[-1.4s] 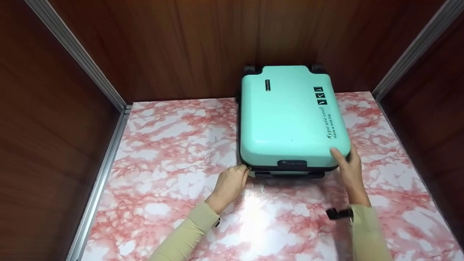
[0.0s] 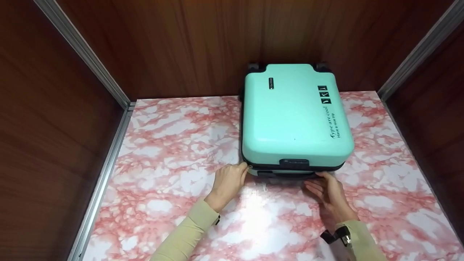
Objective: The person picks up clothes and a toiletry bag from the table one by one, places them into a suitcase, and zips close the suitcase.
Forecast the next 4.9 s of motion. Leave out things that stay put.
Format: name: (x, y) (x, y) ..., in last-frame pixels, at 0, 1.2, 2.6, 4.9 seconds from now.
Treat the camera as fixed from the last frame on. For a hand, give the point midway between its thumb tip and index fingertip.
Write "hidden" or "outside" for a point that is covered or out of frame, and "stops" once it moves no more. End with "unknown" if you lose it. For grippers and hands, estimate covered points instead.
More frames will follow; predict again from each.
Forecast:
mint green hard-shell suitcase: (294, 118) (294, 118) (308, 140) (286, 127)
left hand: (249, 168) (243, 160) (233, 123) (222, 148)
right hand: (318, 171) (305, 171) (363, 164) (346, 122)

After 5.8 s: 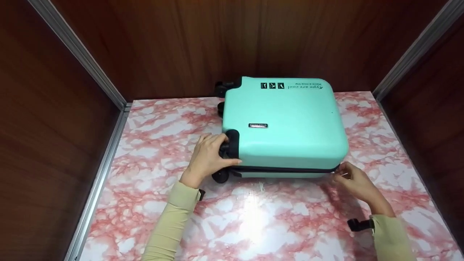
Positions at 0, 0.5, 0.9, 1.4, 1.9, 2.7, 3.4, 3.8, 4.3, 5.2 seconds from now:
right hand: (338, 171) (340, 174) (335, 174) (321, 175) (311, 177) (290, 180) (269, 180) (247, 180) (235, 180) (272, 166)

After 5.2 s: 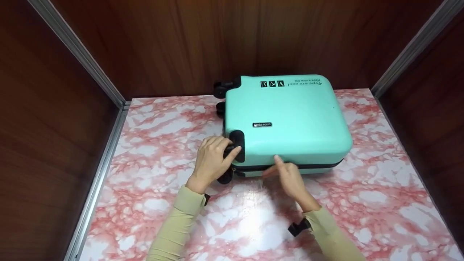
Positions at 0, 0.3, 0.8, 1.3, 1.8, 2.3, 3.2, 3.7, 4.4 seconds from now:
mint green hard-shell suitcase: (285, 125) (284, 124) (276, 123) (275, 124) (275, 124) (276, 123) (273, 117) stops
left hand: (240, 145) (244, 149) (266, 166) (248, 132) (212, 104) (216, 112) (232, 140) (235, 145) (238, 123)
right hand: (272, 163) (281, 162) (302, 156) (312, 150) (307, 151) (309, 149) (326, 116) (328, 121) (326, 149)

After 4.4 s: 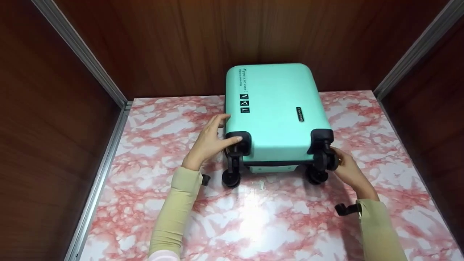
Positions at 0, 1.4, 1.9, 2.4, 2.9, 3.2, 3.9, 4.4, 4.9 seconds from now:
left hand: (239, 124) (244, 125) (244, 125) (237, 128) (231, 143) (232, 144) (229, 159) (236, 169) (234, 169)
right hand: (327, 151) (311, 169) (256, 172) (253, 175) (253, 173) (242, 172) (242, 177) (252, 171) (285, 155)

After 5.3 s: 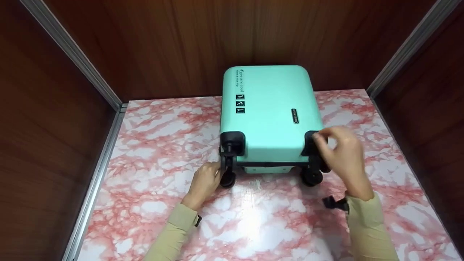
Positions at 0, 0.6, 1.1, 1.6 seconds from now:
left hand: (225, 169) (223, 168) (222, 165) (214, 153)

